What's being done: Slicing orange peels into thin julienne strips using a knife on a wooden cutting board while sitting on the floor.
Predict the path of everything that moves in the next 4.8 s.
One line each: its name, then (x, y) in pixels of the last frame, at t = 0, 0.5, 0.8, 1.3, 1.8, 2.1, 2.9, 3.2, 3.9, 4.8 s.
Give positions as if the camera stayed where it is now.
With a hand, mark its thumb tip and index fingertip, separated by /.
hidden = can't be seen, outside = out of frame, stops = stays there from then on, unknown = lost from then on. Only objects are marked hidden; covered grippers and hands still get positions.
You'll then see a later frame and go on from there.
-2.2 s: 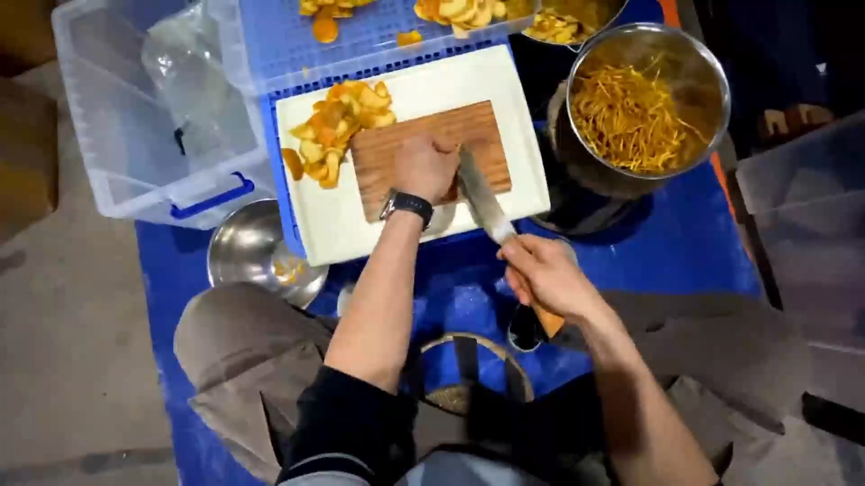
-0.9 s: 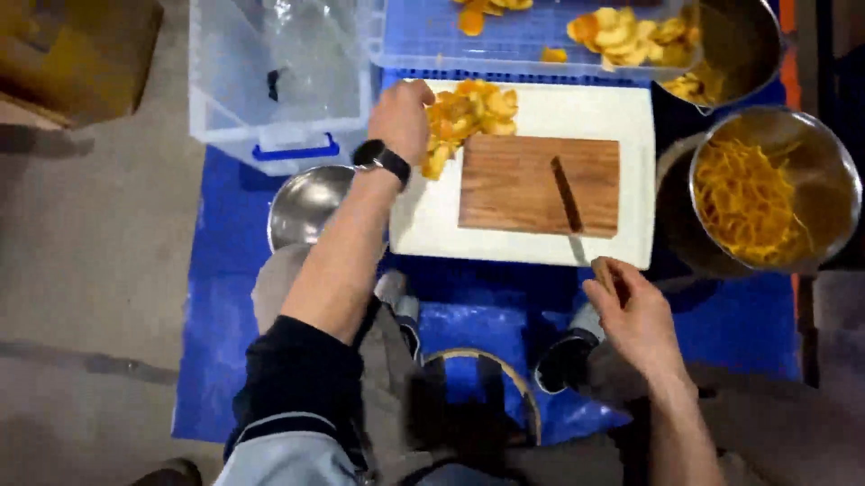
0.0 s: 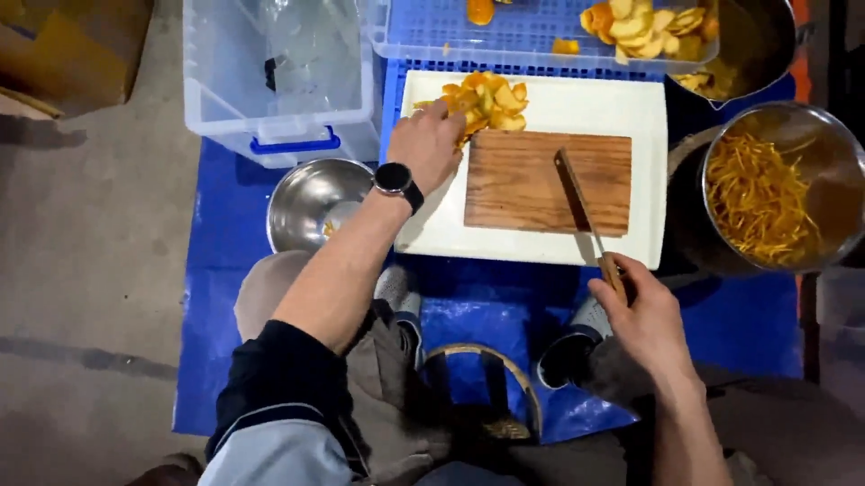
knife with wooden handle: (595, 236) (602, 239) (595, 246) (609, 243) (584, 251) (577, 252) (572, 253) (573, 253) (565, 256) (566, 246)
orange peel piece: hidden (459, 121) (509, 185) (542, 187) hidden hidden hidden hidden hidden hidden
orange peel piece: hidden (455, 113) (516, 162) (524, 162) (545, 187) (540, 185) (537, 194) stops
left hand: (450, 149)/(452, 132) (453, 133)/(455, 115) (508, 156)/(505, 145) (518, 164)/(523, 154) (538, 179)/(535, 169) (541, 197)/(543, 189) (541, 196)/(530, 193) (540, 198)/(533, 196) (540, 199)/(536, 198) (538, 192)/(532, 194)
right hand: (587, 285)/(612, 256) (595, 289)/(617, 258) (594, 293)/(612, 264) (605, 288)/(615, 269) (590, 298)/(589, 284) (588, 298)/(585, 292) (587, 294)/(578, 283) (587, 291)/(573, 295) (583, 289)/(577, 284) (574, 274)/(569, 277)

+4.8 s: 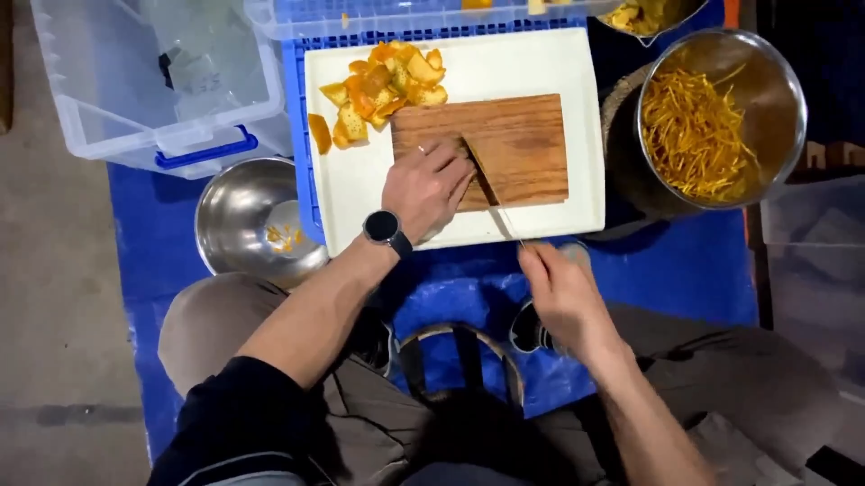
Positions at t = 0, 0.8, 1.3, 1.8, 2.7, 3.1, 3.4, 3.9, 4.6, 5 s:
knife with wooden handle: (511, 223) (504, 212) (514, 221) (517, 223) (506, 211) (502, 206) (504, 207) (519, 220) (512, 200) (503, 199)
right hand: (520, 253)/(518, 254) (515, 240)/(513, 248) (527, 256)/(525, 254) (532, 255)/(529, 270) (515, 241)/(516, 259) (518, 232)/(518, 274) (520, 230)/(522, 276) (535, 247)/(534, 274) (532, 230)/(522, 256) (522, 223)/(518, 248)

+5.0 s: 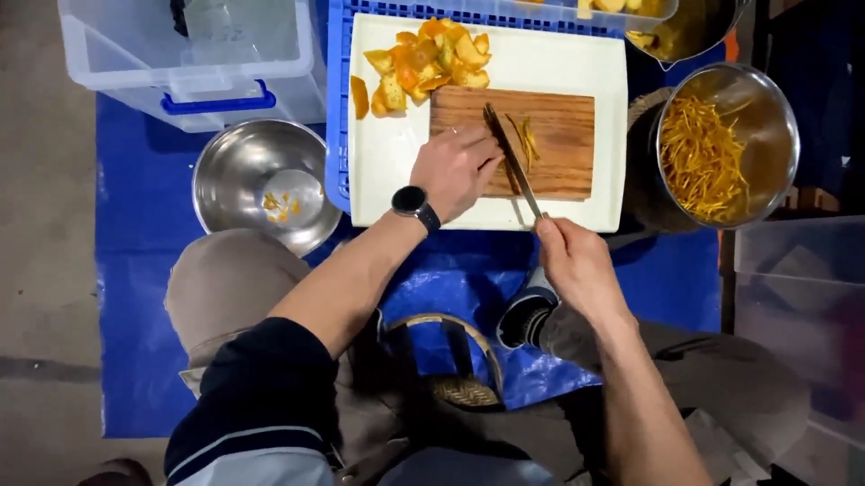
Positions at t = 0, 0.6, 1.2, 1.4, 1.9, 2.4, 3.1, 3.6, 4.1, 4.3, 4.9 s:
knife with wooden handle: (528, 197) (536, 218) (536, 226) (540, 200) (527, 216) (529, 219) (518, 206) (537, 209) (523, 209) (522, 200) (521, 212)
right hand: (545, 222)/(534, 246) (551, 245)/(539, 280) (545, 253)/(536, 271) (549, 232)/(540, 255) (539, 242)/(529, 260) (538, 248)/(530, 254) (525, 235)/(521, 256) (548, 238)/(533, 254) (534, 238)/(523, 253) (531, 227)/(523, 242) (530, 239)/(521, 256)

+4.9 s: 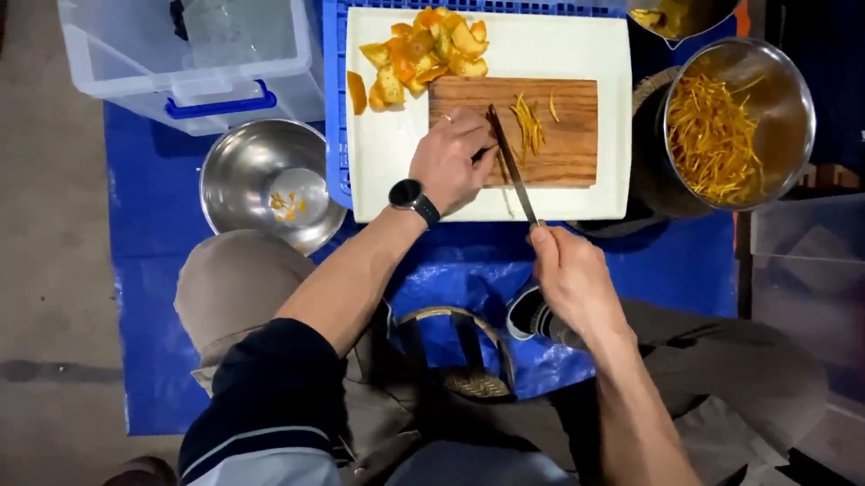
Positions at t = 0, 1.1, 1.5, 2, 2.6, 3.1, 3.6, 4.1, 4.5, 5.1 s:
knife with wooden handle: (526, 204) (573, 201) (539, 214) (568, 198) (551, 198) (546, 207) (541, 206) (544, 211) (552, 208) (544, 214)
yellowish orange peel piece: hidden hidden hidden hidden (414, 81) (438, 79) (488, 132) (502, 137) (510, 143) (516, 153)
small pile of julienned peel: (528, 124) (538, 128) (558, 128) (578, 122) (569, 122) stops
left hand: (498, 144)/(490, 147) (527, 145)/(526, 145) (412, 47)/(431, 28) (384, 58)/(386, 34) (395, 95)/(412, 78) (426, 70)/(442, 41) (476, 146)/(471, 137) (514, 154)/(498, 140) (503, 153)/(508, 146) (518, 162)/(501, 163)
right hand: (535, 230)/(528, 248) (583, 219)/(579, 227) (556, 236)/(537, 255) (581, 229)/(555, 237) (562, 235)/(544, 237) (558, 237)/(539, 245) (553, 235)/(531, 250) (557, 235)/(535, 260) (563, 231)/(543, 262) (559, 237)/(539, 249)

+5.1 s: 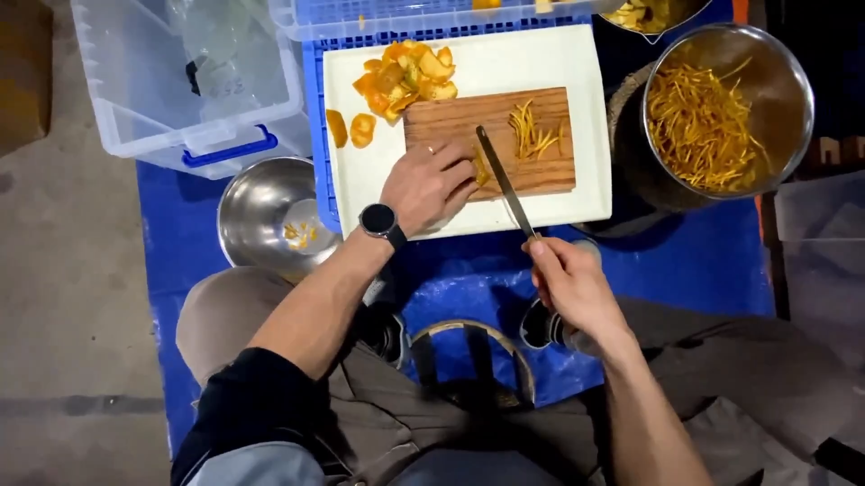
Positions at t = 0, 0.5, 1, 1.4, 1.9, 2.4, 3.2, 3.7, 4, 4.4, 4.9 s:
knife with wooden handle: (523, 221) (520, 228) (512, 236) (506, 217) (516, 233) (519, 229) (519, 231) (512, 221) (512, 219) (511, 221) (520, 224)
right hand: (540, 243)/(524, 256) (530, 246)/(524, 253) (517, 261)/(521, 258) (508, 241)/(510, 240) (523, 260)/(522, 258) (530, 265)/(527, 262) (528, 258)/(523, 269) (520, 249)/(520, 255) (522, 247)/(521, 252) (520, 251)/(522, 268) (530, 249)/(534, 281)

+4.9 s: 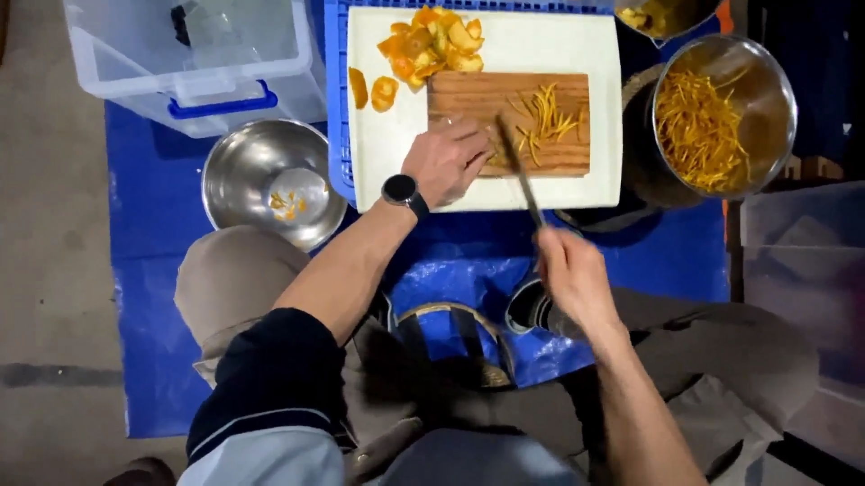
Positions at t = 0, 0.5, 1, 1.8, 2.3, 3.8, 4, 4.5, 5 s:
knife with wooden handle: (534, 211) (514, 190) (522, 201) (520, 207) (528, 214) (563, 190) (570, 197) (544, 196) (555, 194)
small pile of julienned peel: (545, 119) (545, 119) (545, 119) (545, 119) (545, 119) (551, 116) (557, 116) (565, 116) (564, 113)
left hand: (490, 147)/(484, 152) (491, 145)/(484, 151) (492, 146)/(482, 152) (486, 145)/(476, 151) (487, 156)/(475, 159) (524, 156)/(524, 135) (518, 146)/(535, 129) (502, 85)/(529, 39) (362, 62)/(336, 48)
right hand: (542, 235)/(539, 267) (523, 213)/(519, 235) (530, 227)/(522, 245) (530, 232)/(526, 258) (533, 240)/(528, 271) (566, 219)/(569, 225) (566, 225)/(582, 225) (563, 236)/(553, 240) (567, 220)/(547, 229)

